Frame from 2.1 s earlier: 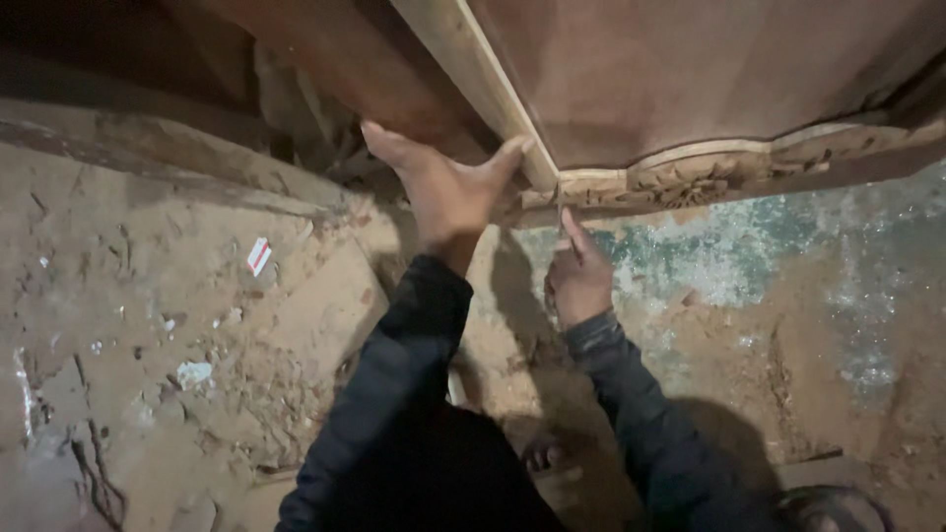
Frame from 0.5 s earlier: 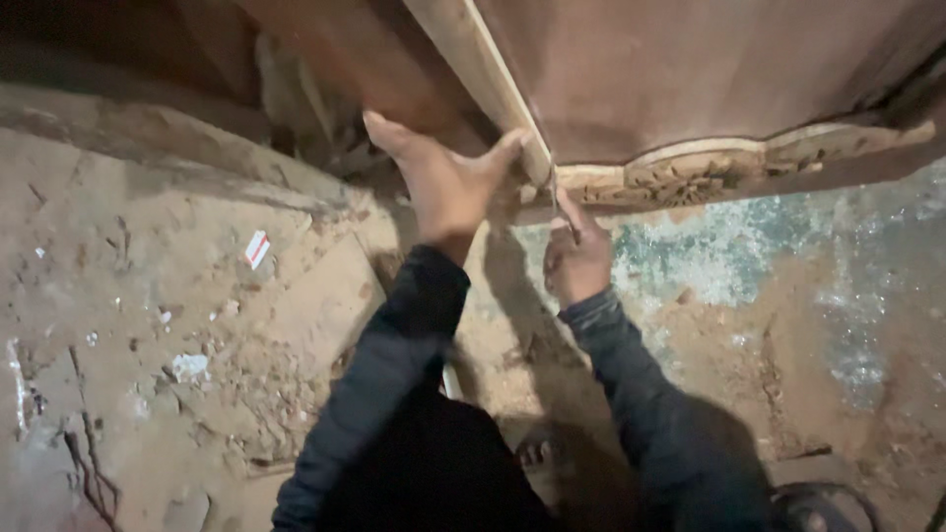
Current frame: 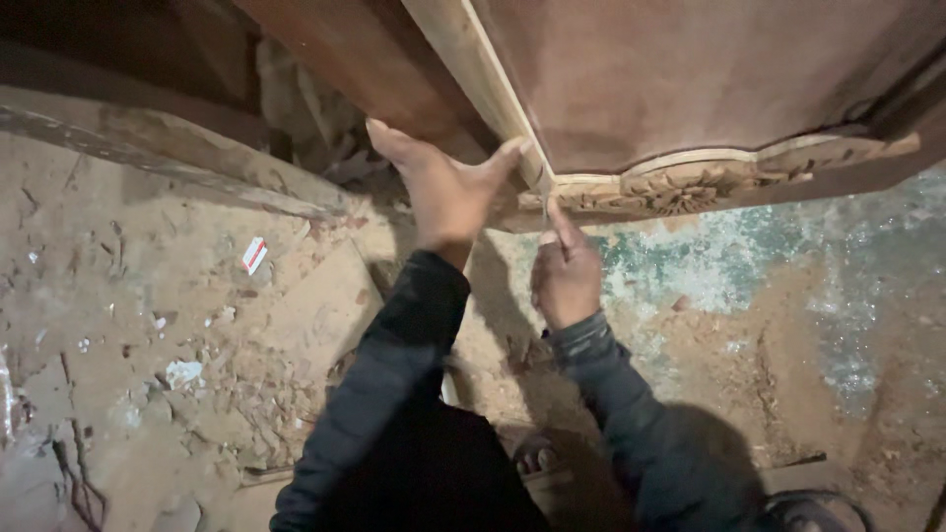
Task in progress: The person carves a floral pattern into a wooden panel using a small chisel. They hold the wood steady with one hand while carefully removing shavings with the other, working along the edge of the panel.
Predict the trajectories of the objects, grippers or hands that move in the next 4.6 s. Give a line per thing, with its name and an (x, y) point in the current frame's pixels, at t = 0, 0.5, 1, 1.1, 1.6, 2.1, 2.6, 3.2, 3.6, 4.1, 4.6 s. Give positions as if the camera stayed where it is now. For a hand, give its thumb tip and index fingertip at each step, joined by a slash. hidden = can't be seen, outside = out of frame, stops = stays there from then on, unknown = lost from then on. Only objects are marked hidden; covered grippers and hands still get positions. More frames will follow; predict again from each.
small metal chisel: (548, 219) (573, 213) (551, 211) (553, 211) (565, 211) (568, 213) (551, 206) (554, 204) (558, 201) (559, 209) (554, 196)
left hand: (518, 137)/(367, 115) (520, 136)/(365, 108) (510, 129)/(358, 104) (508, 140)/(361, 114) (504, 132)/(358, 104) (515, 130)/(365, 103) (519, 130)/(365, 105) (518, 133)/(368, 101) (523, 127)/(369, 102) (523, 114)/(368, 90) (520, 121)/(362, 98)
right hand: (550, 229)/(551, 190) (571, 228)/(578, 197) (552, 230)/(553, 193) (558, 236)/(558, 203) (566, 229)/(570, 200) (572, 216)/(572, 195) (552, 223)/(552, 192) (555, 230)/(552, 200) (556, 227)/(555, 199) (562, 212)/(561, 187) (555, 227)/(552, 197)

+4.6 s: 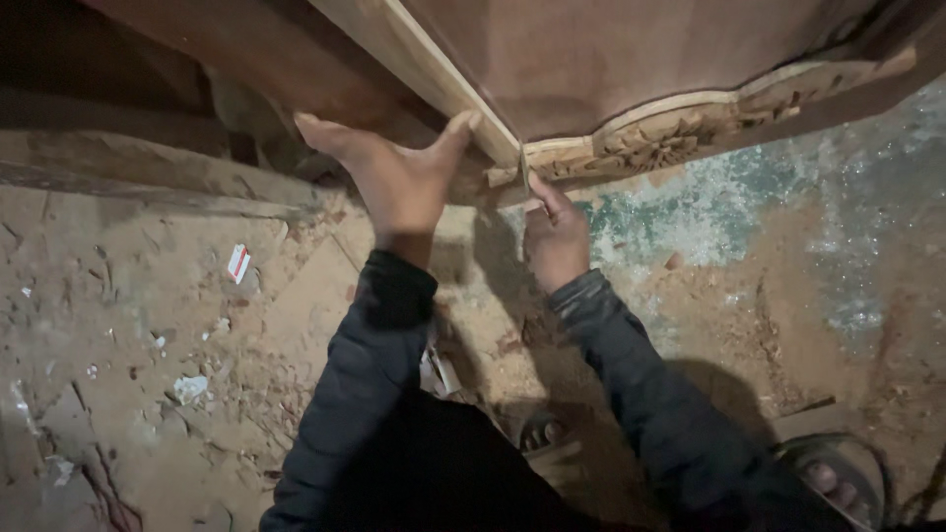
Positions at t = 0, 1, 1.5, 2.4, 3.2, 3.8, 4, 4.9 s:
right hand: (532, 221)/(526, 190) (528, 211)/(520, 183) (529, 201)/(521, 183) (524, 206)/(524, 172) (527, 211)/(524, 184) (529, 218)/(529, 183) (527, 201)/(532, 171) (528, 213)/(523, 184)

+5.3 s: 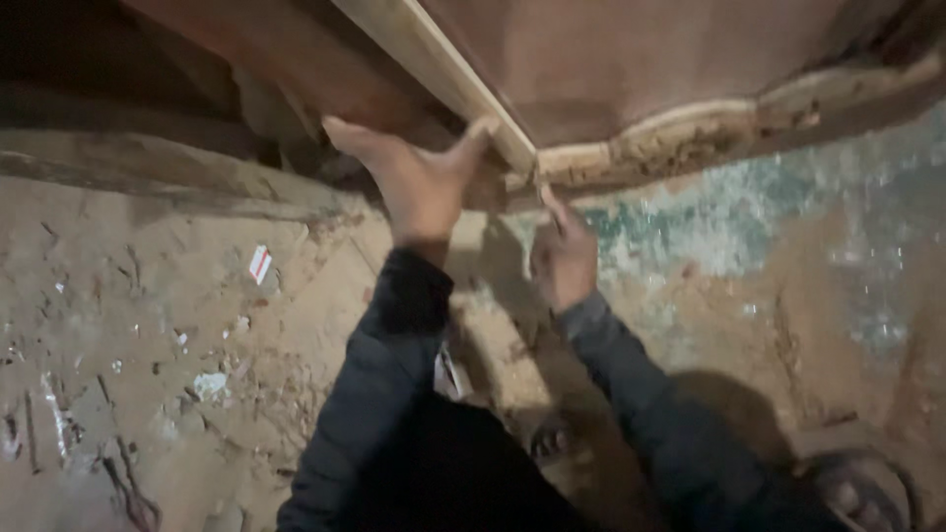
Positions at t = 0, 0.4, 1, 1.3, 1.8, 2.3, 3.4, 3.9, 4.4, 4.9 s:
small metal chisel: (542, 201) (545, 210) (543, 206) (545, 207) (549, 199) (547, 206) (544, 190) (540, 206) (538, 189) (658, 172)
left hand: (488, 118)/(333, 111) (490, 119)/(333, 114) (487, 120)/(334, 112) (491, 126)/(334, 119) (494, 127)/(335, 122) (492, 124)/(339, 117) (492, 128)/(338, 119) (492, 120)/(341, 111) (498, 136)/(347, 125) (495, 233)/(465, 245)
right hand: (545, 215)/(546, 178) (548, 215)/(546, 181) (551, 214)/(550, 186) (553, 216)/(551, 183) (548, 215)/(544, 189) (552, 220)/(550, 194) (539, 219)/(535, 183) (547, 207)/(541, 167) (538, 205)/(533, 172) (652, 193)/(660, 144)

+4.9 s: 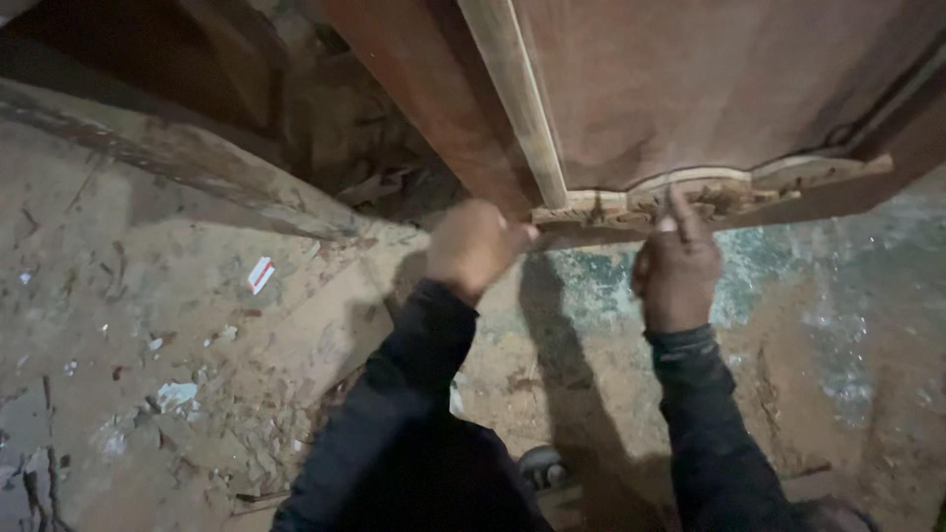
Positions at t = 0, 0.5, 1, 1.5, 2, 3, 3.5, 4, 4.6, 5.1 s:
small metal chisel: (667, 208) (689, 233) (663, 243) (651, 256) (610, 238) (588, 235) (589, 227) (589, 230) (591, 235) (597, 228)
left hand: (523, 245)/(490, 255) (552, 225)/(572, 178) (569, 247)/(580, 217) (564, 244)/(581, 191) (570, 263)/(579, 218) (574, 284)/(577, 217) (558, 266)/(578, 212) (565, 281)/(579, 207) (562, 275)/(586, 202) (562, 276)/(589, 214)
right hand: (662, 223)/(669, 188) (684, 267)/(701, 218) (667, 275)/(676, 226) (652, 285)/(658, 243) (609, 265)/(621, 227) (588, 264)/(592, 232) (587, 262)/(590, 224) (593, 253)/(597, 220) (597, 251)/(604, 221) (601, 263)/(604, 231)

